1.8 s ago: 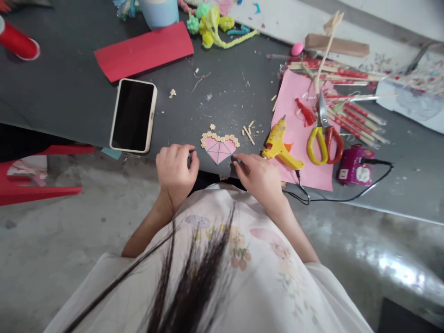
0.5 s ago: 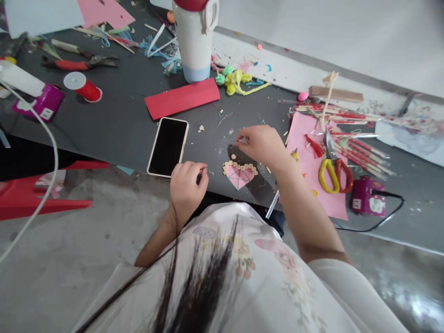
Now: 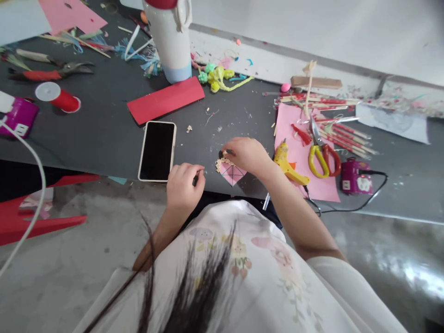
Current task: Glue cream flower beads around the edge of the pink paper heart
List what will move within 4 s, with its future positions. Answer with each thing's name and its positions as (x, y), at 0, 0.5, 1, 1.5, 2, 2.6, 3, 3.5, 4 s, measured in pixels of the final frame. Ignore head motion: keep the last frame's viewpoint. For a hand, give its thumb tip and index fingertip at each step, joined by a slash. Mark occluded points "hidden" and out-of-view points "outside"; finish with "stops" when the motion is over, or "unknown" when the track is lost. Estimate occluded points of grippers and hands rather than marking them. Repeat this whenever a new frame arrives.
cream flower bead: (225, 153) (224, 161) (247, 171) (261, 170) (266, 176) (263, 174) (259, 174) (263, 173) (248, 168)
left hand: (200, 171)/(204, 170) (217, 168)/(220, 169) (250, 170)/(245, 176) (257, 171)/(257, 169) (261, 178)/(263, 176) (258, 176)/(264, 177) (254, 176)/(260, 176) (264, 173)/(259, 174) (254, 168)/(247, 169)
right hand: (228, 153)/(223, 153) (232, 164)/(226, 164) (251, 177)/(245, 170) (265, 172)/(260, 170) (269, 179)/(266, 175) (265, 176)/(263, 174) (261, 175)/(259, 174) (264, 177)/(261, 170) (270, 167)/(267, 162)

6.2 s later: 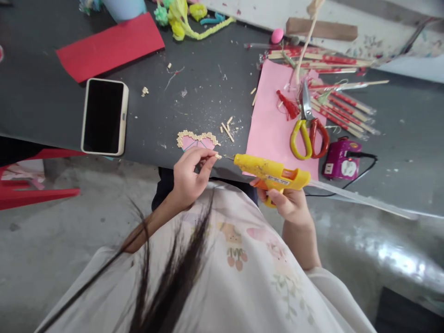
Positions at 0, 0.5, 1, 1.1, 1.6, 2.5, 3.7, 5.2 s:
cream flower bead: (219, 156) (217, 156) (217, 156) (217, 156) (217, 156) (215, 153) (196, 153) (209, 170)
yellow hot glue gun: (269, 171) (262, 170) (262, 170) (262, 171) (261, 170) (274, 165) (253, 139) (253, 139)
left hand: (216, 158)/(217, 157) (213, 158)/(215, 158) (213, 158)/(216, 158) (213, 158)/(217, 158) (213, 158)/(216, 158) (213, 154)/(213, 156) (194, 155)/(195, 154) (207, 169)/(208, 170)
right hand: (267, 191)/(254, 184) (264, 188)/(252, 188) (265, 188)/(253, 188) (265, 188)/(253, 188) (265, 187)/(253, 188) (273, 182)/(266, 178) (224, 146)/(222, 150) (216, 168)/(210, 173)

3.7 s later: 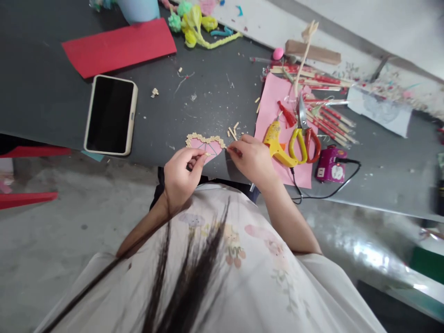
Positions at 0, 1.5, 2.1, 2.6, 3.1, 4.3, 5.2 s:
cream flower bead: (207, 154) (224, 171) (227, 174) (228, 171) (228, 163) (233, 161) (231, 166)
left hand: (206, 157)/(206, 156) (223, 170)/(220, 171) (227, 173)/(224, 174) (231, 171)/(227, 178) (234, 163)/(225, 169) (233, 163)/(228, 165) (227, 167)/(231, 167)
right hand: (231, 149)/(228, 153) (234, 169)/(227, 173) (236, 170)/(231, 174) (233, 168)/(230, 171) (231, 170)/(231, 160) (233, 166)/(232, 160) (233, 170)/(228, 164)

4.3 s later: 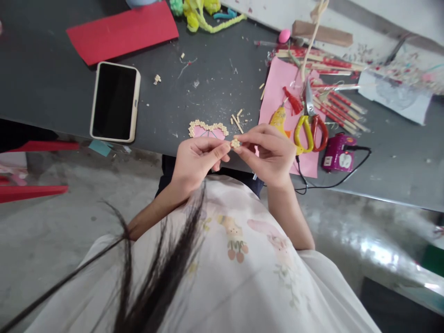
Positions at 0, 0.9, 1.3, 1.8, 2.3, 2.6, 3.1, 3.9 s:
cream flower bead: (235, 143) (233, 147) (230, 150) (228, 147) (228, 141) stops
left hand: (235, 144)/(231, 149) (229, 148)/(234, 148) (227, 152)/(230, 150) (221, 150)/(225, 147) (215, 145)/(219, 145) (215, 146)/(219, 145) (211, 160)/(219, 154) (213, 154)/(221, 148)
right hand: (236, 149)/(234, 142) (235, 152)/(231, 145) (232, 153)/(229, 148) (229, 150)/(227, 145) (229, 144)/(228, 141) (226, 143)/(226, 141) stops

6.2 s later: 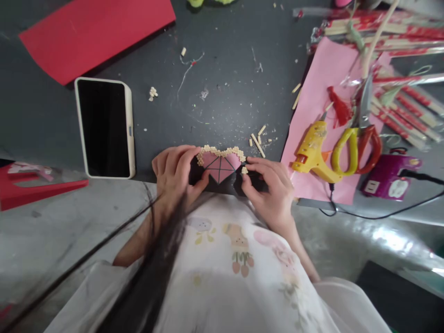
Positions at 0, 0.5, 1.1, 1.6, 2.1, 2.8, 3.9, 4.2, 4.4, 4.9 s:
cream flower bead: (244, 170) (246, 166) (250, 168) (246, 178) (241, 179) (243, 166) (243, 162) stops
left hand: (205, 172)/(203, 150) (205, 171)/(201, 150) (194, 169)/(191, 152) (185, 174)/(188, 156) (186, 176)/(187, 156) (218, 181)/(227, 175) (231, 185)/(242, 165) stops
right hand: (246, 175)/(246, 169) (247, 173)/(246, 165) (252, 174)/(251, 168) (249, 183)/(247, 179) (243, 183)/(241, 180) (247, 172)/(243, 165) (255, 169)/(242, 160) (257, 167)/(241, 159) (258, 166)/(241, 159) (246, 166)/(243, 158)

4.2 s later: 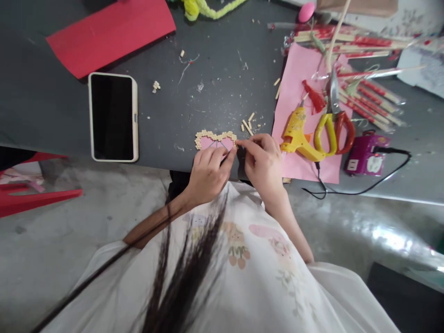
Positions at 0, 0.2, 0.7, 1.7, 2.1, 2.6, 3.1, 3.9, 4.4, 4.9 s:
left hand: (228, 167)/(236, 149) (230, 167)/(236, 149) (229, 167)/(237, 149) (230, 168)/(235, 149) (230, 168)/(234, 149) (231, 168)/(234, 149) (230, 168)/(234, 149) (221, 174)/(226, 169) (221, 175)/(225, 170) (223, 173)/(230, 158)
right hand: (250, 149)/(235, 143) (251, 148)/(235, 143) (240, 149)/(236, 142) stops

